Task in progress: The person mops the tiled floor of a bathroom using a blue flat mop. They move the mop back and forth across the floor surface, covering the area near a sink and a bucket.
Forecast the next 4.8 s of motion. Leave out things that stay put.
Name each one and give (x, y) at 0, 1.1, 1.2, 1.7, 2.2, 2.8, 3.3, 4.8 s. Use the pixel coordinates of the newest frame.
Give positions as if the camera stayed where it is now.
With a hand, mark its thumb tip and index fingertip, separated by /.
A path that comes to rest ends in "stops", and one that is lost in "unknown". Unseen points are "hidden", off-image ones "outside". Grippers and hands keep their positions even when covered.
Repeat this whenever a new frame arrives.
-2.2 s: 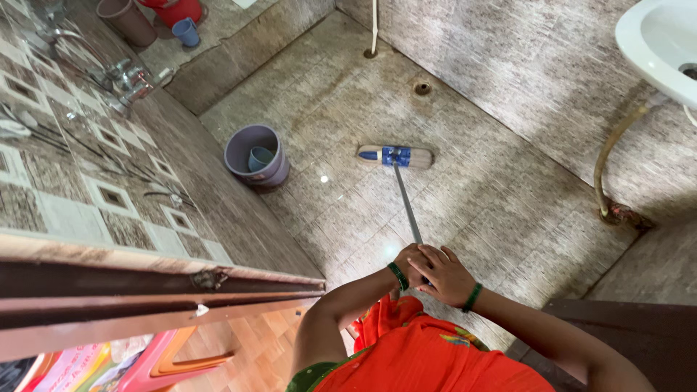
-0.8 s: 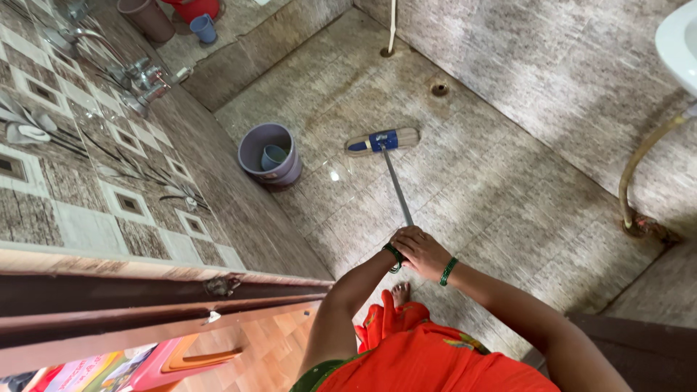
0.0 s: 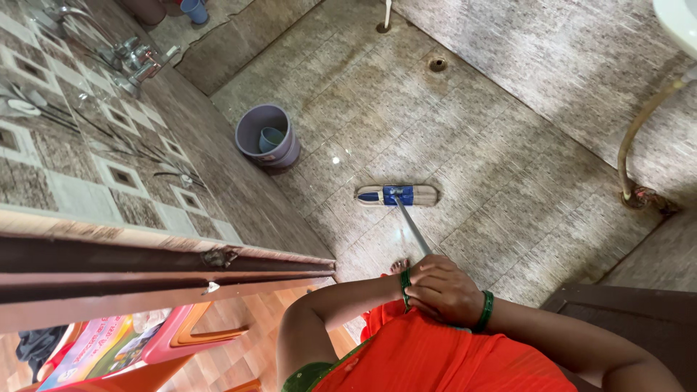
blue flat mop: (397, 196) (386, 147) (391, 167) (426, 201) (438, 117) (434, 156) (437, 217) (445, 219)
left hand: (451, 292)/(461, 274) (455, 242)/(456, 229) (464, 260)/(466, 248) (472, 301)/(477, 298) (467, 220)/(472, 201) (453, 285)/(463, 272) (454, 327)/(462, 318) (458, 302)/(467, 297)
right hand: (409, 301)/(408, 293) (411, 249)/(408, 239) (425, 274)/(423, 262) (436, 324)/(440, 319) (435, 234)/(432, 222) (432, 293)/(432, 268) (441, 338)/(438, 321) (436, 317)/(434, 317)

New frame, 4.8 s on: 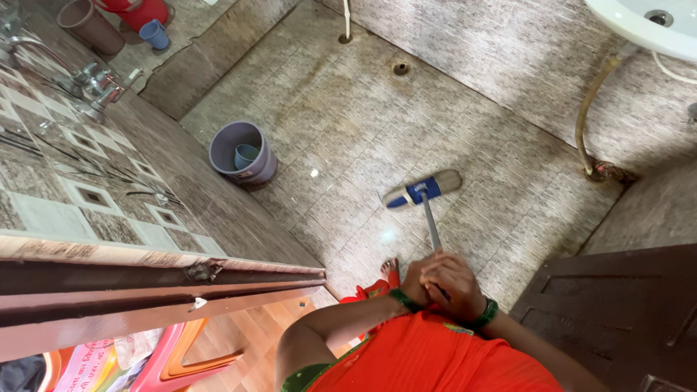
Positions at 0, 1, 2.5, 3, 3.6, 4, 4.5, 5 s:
blue flat mop: (423, 191) (446, 108) (449, 97) (424, 145) (398, 157) (389, 90) (384, 111) (381, 172)
left hand: (447, 268)/(455, 263) (455, 225)/(466, 212) (446, 208)/(452, 200) (448, 264)/(450, 252) (449, 262)/(450, 252) (421, 192)/(423, 186) (422, 222)/(424, 217) (450, 251)/(447, 250)
right hand: (426, 279)/(424, 280) (431, 225)/(432, 219) (422, 212)/(425, 206) (435, 262)/(435, 258) (434, 258)/(432, 258) (403, 196)/(402, 192) (410, 230)/(410, 227) (434, 261)/(434, 261)

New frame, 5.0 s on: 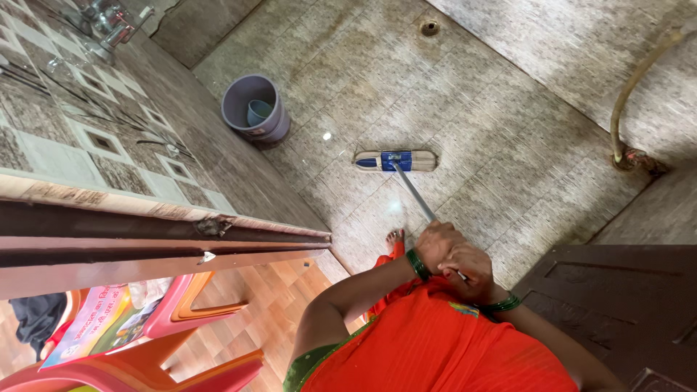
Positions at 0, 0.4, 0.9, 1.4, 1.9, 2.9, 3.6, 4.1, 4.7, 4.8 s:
blue flat mop: (396, 162) (390, 125) (379, 69) (397, 134) (423, 169) (419, 130) (433, 171) (432, 90) (422, 154) (419, 169)
left hand: (459, 251)/(456, 250) (442, 224)/(442, 221) (422, 173)/(423, 171) (462, 233)/(464, 220) (479, 266)/(478, 253) (455, 240)/(458, 230) (458, 286)/(466, 269) (449, 188)/(450, 187) (452, 257)/(454, 251) (458, 271)/(455, 263)
right hand: (444, 267)/(443, 267) (424, 233)/(423, 234) (400, 196)/(400, 193) (441, 234)/(439, 231) (462, 266)/(459, 264) (434, 250)/(431, 246) (443, 285)/(441, 282) (418, 202)/(421, 201) (425, 268)/(424, 267) (427, 279)/(426, 276)

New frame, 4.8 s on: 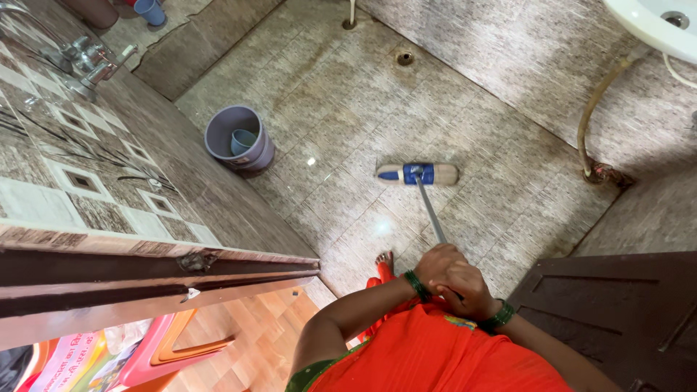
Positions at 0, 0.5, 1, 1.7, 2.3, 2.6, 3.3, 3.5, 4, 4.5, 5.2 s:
blue flat mop: (418, 174) (422, 152) (427, 104) (409, 199) (406, 110) (405, 99) (437, 211) (442, 212) (452, 111) (466, 100) (481, 213)
left hand: (464, 279)/(460, 270) (451, 255)/(450, 247) (450, 208)/(450, 207) (471, 292)/(462, 287) (445, 187)/(444, 185) (438, 195)/(439, 193) (495, 304)/(489, 298) (492, 310)/(490, 298) (466, 216)/(468, 210) (462, 213)/(462, 211) (493, 315)/(497, 306)
right hand: (436, 286)/(435, 283) (431, 257)/(430, 258) (422, 222)/(423, 219) (456, 299)/(457, 298) (411, 207)/(417, 210) (407, 214)/(409, 210) (472, 305)/(467, 301) (474, 308)/(470, 307) (443, 208)/(448, 213) (433, 214)/(438, 217) (482, 308)/(476, 307)

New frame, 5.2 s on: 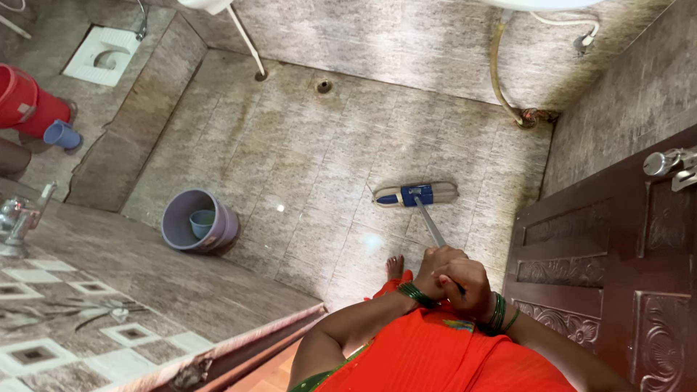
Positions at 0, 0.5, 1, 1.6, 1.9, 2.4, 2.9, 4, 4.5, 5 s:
blue flat mop: (416, 196) (415, 119) (418, 113) (442, 186) (444, 151) (445, 92) (439, 147) (442, 104) (429, 157) (421, 163)
left hand: (465, 277)/(466, 267) (440, 206)/(436, 207) (437, 223)/(438, 220) (482, 294)/(482, 282) (479, 258)/(477, 252) (455, 203)/(457, 201) (468, 262)/(472, 251) (450, 211)/(453, 205) (467, 269)/(470, 258) (465, 263)/(467, 249)
right hand: (440, 274)/(437, 276) (411, 206)/(415, 211) (409, 231)/(416, 233) (468, 284)/(463, 281) (465, 242)/(462, 243) (431, 209)/(432, 207) (450, 260)/(447, 257) (426, 218)/(426, 210) (451, 271)/(452, 263) (449, 251)/(445, 250)

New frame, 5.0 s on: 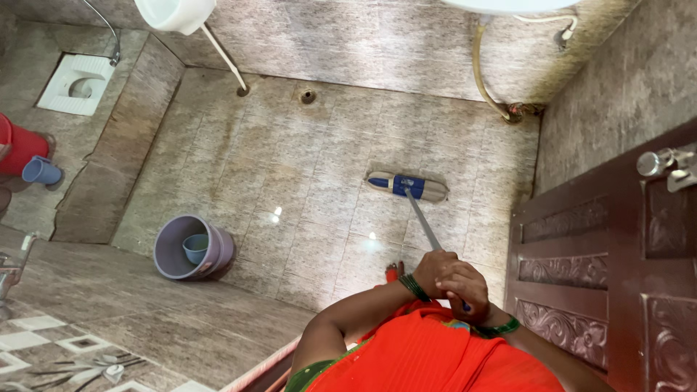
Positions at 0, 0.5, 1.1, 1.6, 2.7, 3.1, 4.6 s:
blue flat mop: (408, 187) (390, 88) (410, 155) (445, 194) (449, 147) (440, 209) (413, 214)
left hand: (464, 286)/(464, 272) (415, 176)/(414, 170) (468, 272)/(470, 263) (499, 310)/(509, 292) (467, 271)/(470, 263) (488, 327)/(485, 310) (475, 330)/(475, 316)
right hand: (445, 286)/(441, 285) (396, 190)/(399, 185) (455, 276)/(452, 270) (491, 302)/(485, 297) (448, 278)/(446, 274) (480, 329)/(474, 323) (459, 340)/(459, 337)

